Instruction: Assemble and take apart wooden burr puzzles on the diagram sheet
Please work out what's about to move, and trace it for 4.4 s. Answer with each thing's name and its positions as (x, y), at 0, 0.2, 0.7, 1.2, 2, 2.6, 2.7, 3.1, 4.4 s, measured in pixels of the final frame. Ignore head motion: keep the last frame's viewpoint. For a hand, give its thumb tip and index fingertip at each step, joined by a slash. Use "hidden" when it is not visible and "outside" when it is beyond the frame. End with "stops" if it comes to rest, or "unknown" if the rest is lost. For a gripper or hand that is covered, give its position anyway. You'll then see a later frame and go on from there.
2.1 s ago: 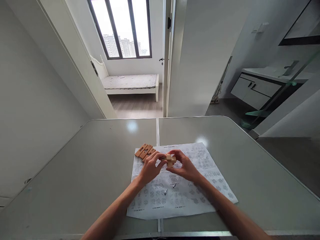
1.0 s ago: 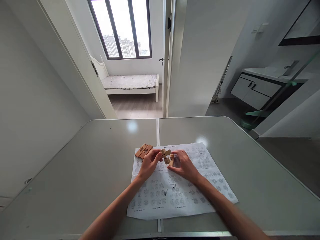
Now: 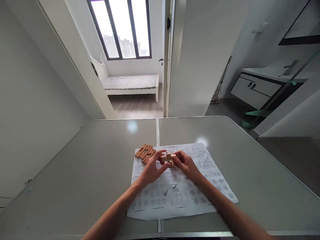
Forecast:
left hand: (169, 164)/(167, 152) (173, 174)/(168, 152) (173, 173)/(169, 157) (174, 175)/(168, 157) (174, 173)/(167, 161) (171, 170)/(167, 156) (171, 169)/(167, 156) (171, 170)/(167, 155) (169, 168)/(165, 149)
right hand: (173, 157)/(172, 159) (174, 156)/(173, 160) (172, 160)/(170, 162) (173, 161)/(170, 164) (171, 164)/(171, 161) (179, 150)/(180, 157) (176, 152)/(178, 159) (176, 153)/(177, 157) (173, 158)/(169, 154)

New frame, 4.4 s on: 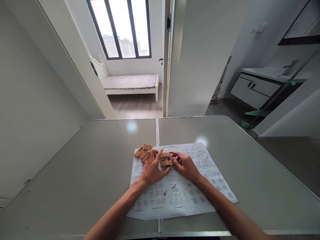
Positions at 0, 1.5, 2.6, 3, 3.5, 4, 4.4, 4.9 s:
light wooden block burr puzzle: (166, 160) (152, 160) stops
left hand: (169, 168)/(165, 149) (172, 177)/(179, 170) (170, 176)/(177, 172) stops
right hand: (173, 158)/(169, 154) (171, 162)/(168, 162) (175, 167)/(167, 166) stops

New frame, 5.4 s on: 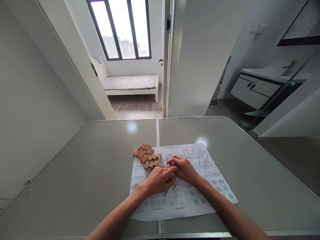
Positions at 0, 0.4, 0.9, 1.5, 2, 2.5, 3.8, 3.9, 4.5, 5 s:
left hand: (171, 177)/(177, 173) (171, 175)/(177, 172) (147, 149)/(148, 147) (149, 150)/(143, 146) (152, 153)/(144, 145) (150, 154)/(142, 144) (148, 154)/(146, 150) (148, 154)/(145, 152) (147, 154)/(146, 152) (145, 152)/(146, 152)

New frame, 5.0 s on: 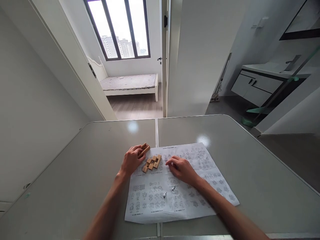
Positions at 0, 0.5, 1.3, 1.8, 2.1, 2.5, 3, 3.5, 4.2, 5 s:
brown flat slotted wooden burr puzzle: (144, 149) (144, 149) (144, 149) (154, 146) (177, 150) (176, 149) (178, 153) (182, 152) (170, 151) (174, 152)
left hand: (144, 154)/(145, 153) (144, 153)/(145, 153) (144, 152)/(145, 152) (154, 151)/(155, 150) (173, 156)/(177, 154) (173, 151)/(176, 148) (169, 151)/(173, 149) (172, 153)/(171, 147) (162, 149)/(161, 144) (169, 155)/(172, 147)
right hand: (171, 166)/(166, 168) (171, 165)/(166, 167) (170, 166)/(166, 168) (168, 160)/(164, 157) (175, 152)/(171, 154) (176, 149)/(175, 155) (178, 148)/(178, 154) (184, 145)/(184, 150) (172, 155)/(173, 156) (175, 154)/(179, 158)

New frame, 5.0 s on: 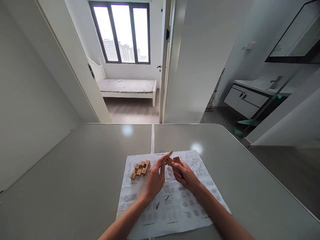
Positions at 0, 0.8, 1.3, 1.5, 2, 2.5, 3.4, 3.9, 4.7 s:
brown flat slotted wooden burr puzzle: (170, 160) (166, 161) (168, 161) (167, 160) (166, 158) (168, 158) (172, 162) (172, 159) (175, 168)
left hand: (166, 163)/(169, 155) (160, 159)/(161, 152) (164, 162)/(170, 158) (166, 163)/(171, 159) (167, 165)/(169, 160) (166, 166)/(169, 160) (164, 159)/(165, 157) (173, 170)/(168, 161) (169, 162)/(170, 164)
right hand: (172, 162)/(175, 167) (172, 162)/(171, 163) (173, 161)/(172, 162) (173, 161)/(172, 163) (172, 161)/(171, 161) (171, 165)/(173, 163) (180, 155)/(176, 158) (184, 153)/(182, 157) (180, 157)/(177, 160)

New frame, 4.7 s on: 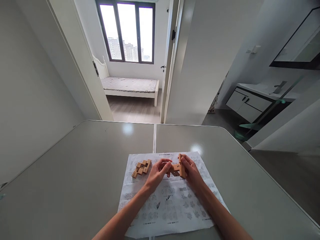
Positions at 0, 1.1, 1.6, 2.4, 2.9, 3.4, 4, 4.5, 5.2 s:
brown flat slotted wooden burr puzzle: (177, 168) (170, 171) (171, 162) (172, 164) (171, 164) (171, 158) (191, 151) stops
left hand: (171, 162)/(172, 163) (166, 159)/(172, 168) (175, 170)/(171, 156) (180, 178)/(171, 155) (179, 176)/(171, 155) (170, 162)/(167, 153) (172, 163)/(170, 159) (173, 165)/(171, 160) (173, 172)/(177, 168)
right hand: (182, 157)/(179, 160) (176, 162)/(171, 161) (177, 159)/(175, 160) (176, 160)/(172, 160) (175, 163)/(171, 160) (176, 161)/(177, 169) (190, 152)/(192, 155) (191, 152)/(191, 152) (181, 155)/(181, 157)

